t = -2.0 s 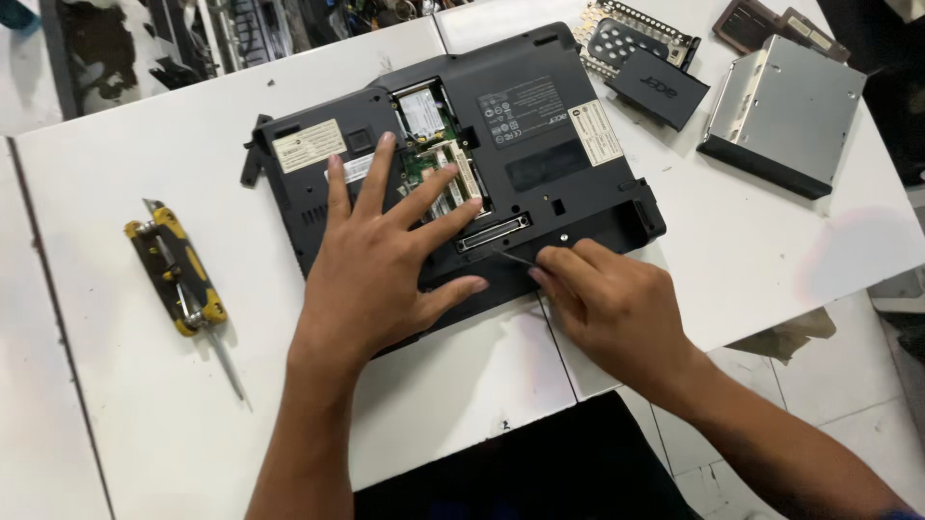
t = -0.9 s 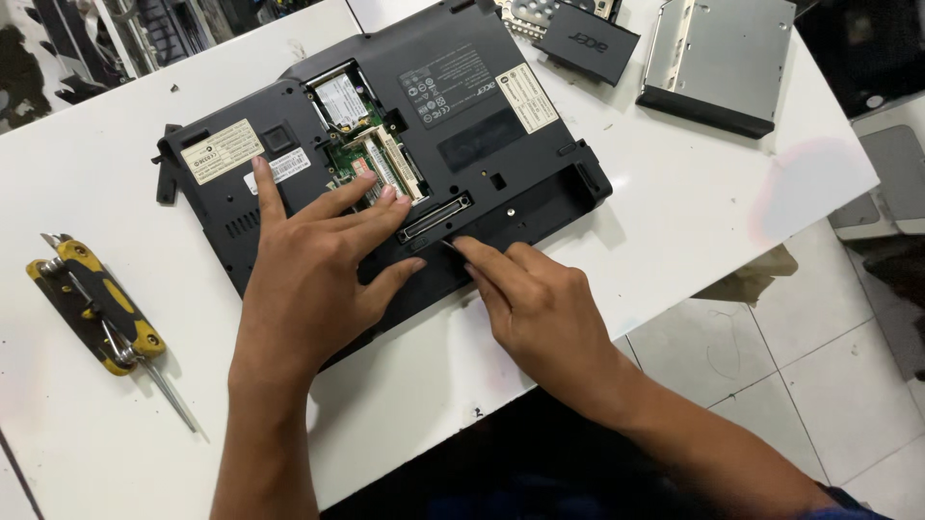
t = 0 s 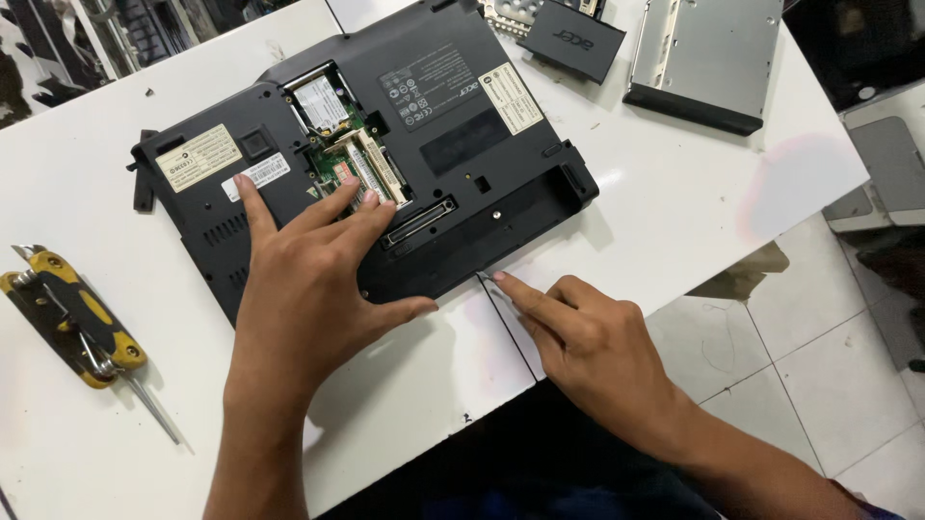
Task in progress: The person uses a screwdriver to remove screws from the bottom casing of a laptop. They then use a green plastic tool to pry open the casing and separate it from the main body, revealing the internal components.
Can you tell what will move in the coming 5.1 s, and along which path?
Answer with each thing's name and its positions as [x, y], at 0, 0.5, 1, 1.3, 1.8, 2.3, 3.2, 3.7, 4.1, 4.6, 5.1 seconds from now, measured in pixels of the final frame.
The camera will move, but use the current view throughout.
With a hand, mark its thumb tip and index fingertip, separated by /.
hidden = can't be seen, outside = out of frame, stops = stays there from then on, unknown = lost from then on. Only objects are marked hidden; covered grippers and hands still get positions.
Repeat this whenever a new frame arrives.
black Acer laptop: [370, 170] [379, 176] [409, 160] [399, 158] [387, 159] [405, 167] [415, 188] [419, 177] [404, 203] [365, 189] [327, 173]
green-handled screwdriver: [509, 295] [440, 332] [432, 348] [434, 344] [432, 344] [450, 338] [437, 373] [498, 368] [549, 399] [572, 311] [547, 252]
left hand: [435, 310]/[394, 210] [403, 275]/[406, 220] [436, 247]/[447, 219] [434, 242]/[445, 214] [430, 243]/[434, 206] [292, 170]/[290, 142] [282, 166]/[220, 160] [299, 183]/[241, 138] [316, 222]/[259, 169] [306, 265]/[250, 273] [446, 322]/[421, 203]
right hand: [525, 311]/[499, 275] [457, 351]/[426, 314] [464, 369]/[419, 335] [468, 363]/[422, 335] [473, 356]/[421, 333] [473, 352]/[441, 322] [405, 404]/[405, 341] [455, 356]/[436, 323] [501, 387]/[486, 354] [538, 324]/[509, 308] [528, 262]/[490, 233]

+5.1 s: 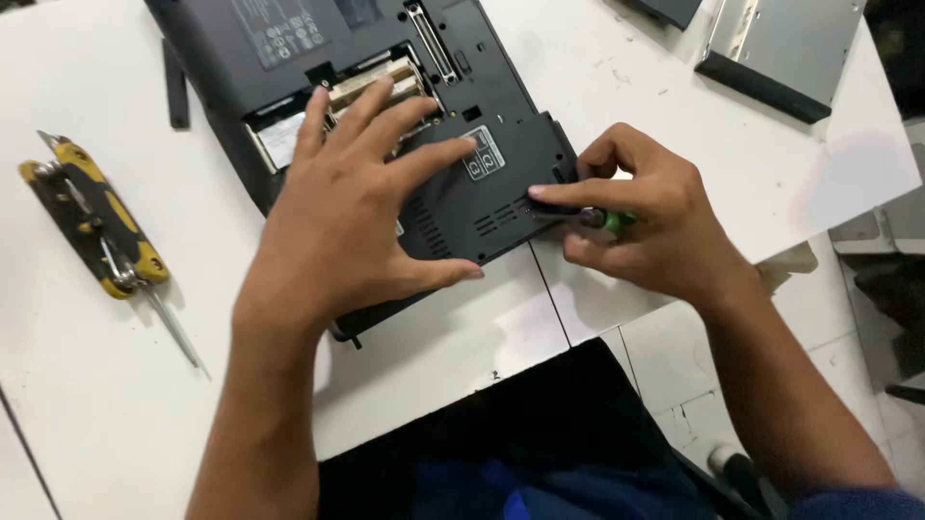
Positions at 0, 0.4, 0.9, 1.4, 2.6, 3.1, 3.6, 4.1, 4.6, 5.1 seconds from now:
black Acer laptop: [373, 101] [379, 105] [374, 101] [368, 96] [360, 97] [364, 96] [364, 93] [364, 92] [371, 89] [375, 81]
green-handled screwdriver: [593, 217] [528, 285] [511, 282] [511, 290] [479, 290] [472, 287] [467, 285] [475, 287] [506, 286] [562, 270]
left hand: [480, 276]/[471, 146] [459, 291]/[472, 135] [449, 294]/[471, 133] [464, 243]/[472, 161] [446, 273]/[471, 159] [433, 222]/[451, 131] [422, 281]/[436, 140] [425, 282]/[433, 142] [416, 284]/[426, 146] [406, 279]/[417, 149]
right hand: [567, 226]/[537, 189] [540, 307]/[517, 257] [523, 302]/[499, 259] [516, 312]/[486, 256] [495, 305]/[461, 264] [490, 302]/[454, 268] [487, 295]/[458, 266] [497, 288]/[465, 268] [512, 289]/[495, 260] [561, 265]/[546, 233]

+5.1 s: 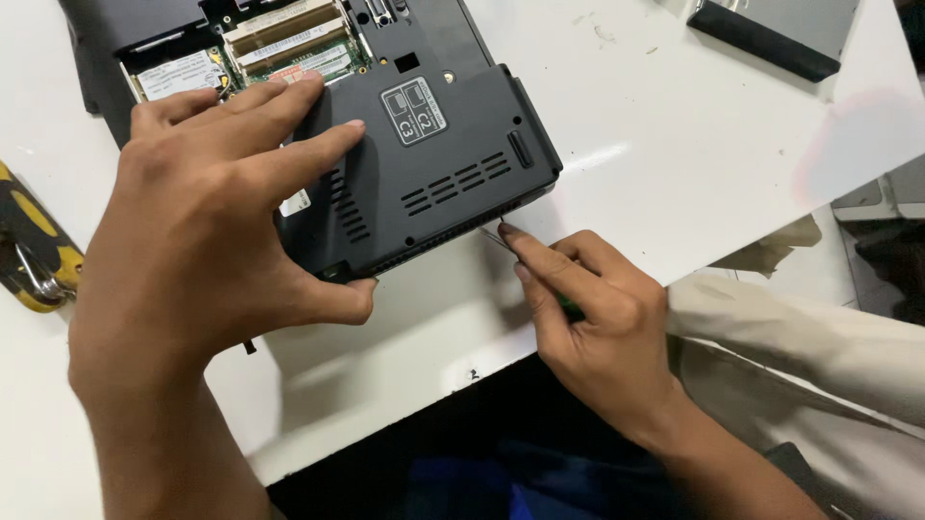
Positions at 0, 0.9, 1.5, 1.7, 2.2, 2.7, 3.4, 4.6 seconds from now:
black Acer laptop: [296, 61] [304, 61] [285, 58] [281, 58] [271, 58] [276, 52] [269, 57] [270, 60]
green-handled screwdriver: [532, 270] [551, 242] [535, 227] [531, 220] [511, 235] [502, 218] [499, 210] [565, 209]
left hand: [355, 288]/[355, 139] [383, 279]/[378, 135] [447, 228]/[418, 107] [447, 236]/[416, 109] [449, 240]/[420, 112] [449, 229]/[416, 102] [470, 228]/[424, 99] [185, 104]/[201, 90]
right hand: [531, 265]/[511, 230] [539, 228]/[533, 209] [528, 232]/[518, 222] [532, 230]/[518, 214] [514, 244]/[523, 235] [504, 223]/[523, 234] [495, 215]/[530, 238] [537, 215]/[532, 187]

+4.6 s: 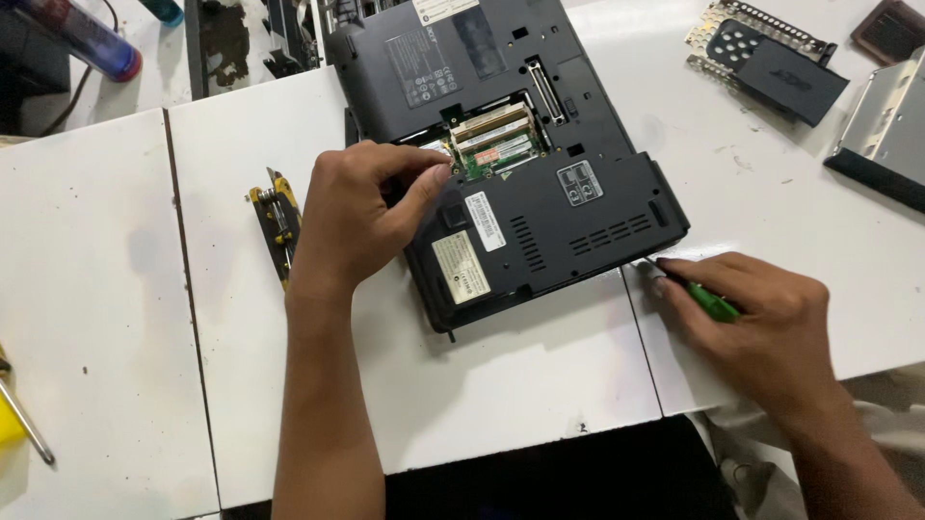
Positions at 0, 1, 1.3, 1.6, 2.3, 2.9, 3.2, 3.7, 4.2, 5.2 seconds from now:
black Acer laptop: [499, 152] [496, 168] [486, 155] [492, 134] [477, 146] [464, 139] [474, 147] [489, 168] [491, 170] [513, 116]
green-handled screwdriver: [691, 289] [732, 192] [746, 222] [758, 268] [745, 277] [733, 253] [710, 265] [676, 256] [607, 135] [691, 124]
left hand: [442, 172]/[449, 164] [419, 134]/[325, 78] [429, 131]/[296, 52] [406, 125]/[284, 13] [391, 106]/[211, 39] [378, 101]/[240, 17] [430, 132]/[330, 28] [486, 181]/[452, 103] [449, 144]/[425, 75] [415, 142]/outside
right hand: [663, 290]/[663, 266] [668, 202]/[710, 206] [673, 250]/[732, 229] [671, 290]/[739, 265] [661, 300]/[739, 281] [651, 276]/[722, 259] [640, 262]/[659, 216] [617, 239]/[644, 187] [575, 135]/[575, 146] [583, 132]/[635, 47]

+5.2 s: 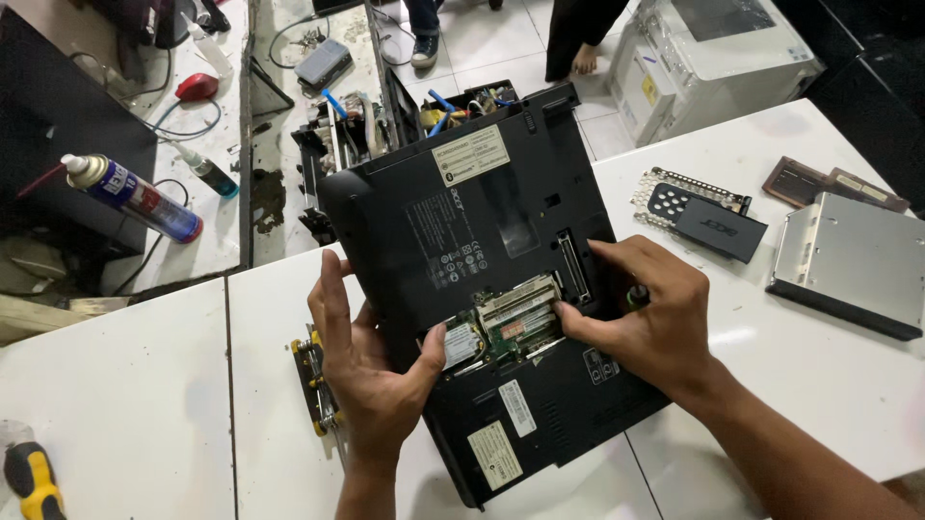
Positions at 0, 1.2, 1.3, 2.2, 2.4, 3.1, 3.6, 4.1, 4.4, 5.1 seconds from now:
black Acer laptop: [506, 303] [506, 301] [502, 301] [504, 307] [505, 307] [509, 314] [513, 320] [508, 305] [510, 316] [515, 329]
green-handled screwdriver: [636, 296] [664, 315] [661, 315] [640, 313] [640, 311] [637, 291] [633, 285] [645, 304] [612, 302] [573, 309]
left hand: [437, 326]/[326, 253] [443, 348]/[332, 280] [445, 347]/[336, 276] [437, 328]/[353, 263] [427, 328]/[359, 265] [400, 342]/[355, 265] [403, 349]/[359, 273] [434, 336]/[369, 264] [474, 335]/[434, 264] [497, 339]/[498, 296]
right hand: [560, 301]/[587, 246] [581, 299]/[623, 245] [578, 302]/[621, 245] [563, 311]/[594, 256] [562, 311]/[591, 257] [561, 302]/[583, 255] [560, 302]/[575, 258] [566, 300]/[591, 252] [554, 309]/[574, 263] [572, 315]/[545, 288]

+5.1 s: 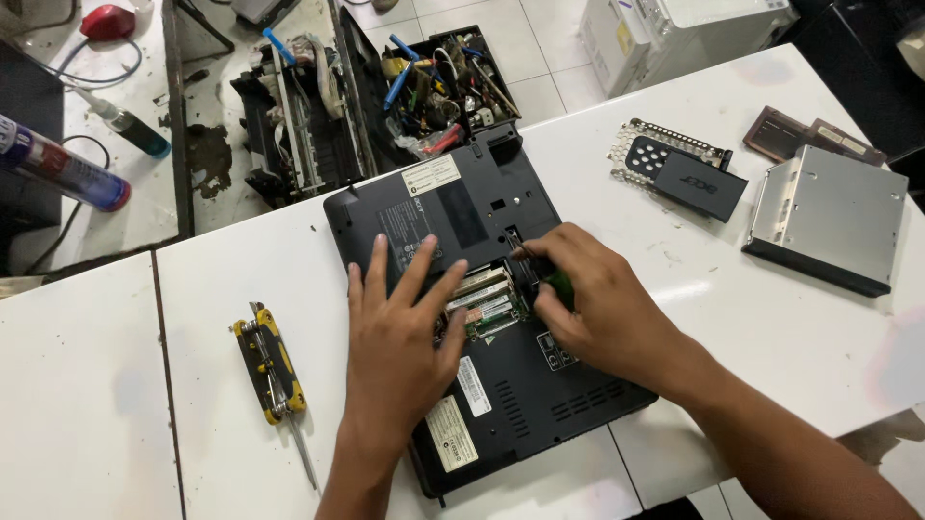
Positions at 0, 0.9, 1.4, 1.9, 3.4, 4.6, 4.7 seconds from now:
black Acer laptop: [484, 300] [484, 309] [483, 305] [482, 308] [492, 310] [532, 346] [531, 346]
green-handled screwdriver: [548, 277] [541, 265] [553, 248] [572, 234] [562, 260] [547, 281] [549, 284]
left hand: [465, 312]/[465, 265] [472, 286]/[389, 188] [429, 302]/[439, 226] [473, 284]/[429, 197] [482, 287]/[373, 208] [404, 326]/[375, 372] [373, 305]/[356, 353]
right hand: [547, 284]/[518, 255] [530, 275]/[509, 238] [543, 259]/[529, 229] [565, 239]/[558, 224] [514, 307]/[535, 241] [540, 310]/[521, 278] [541, 312]/[524, 279]

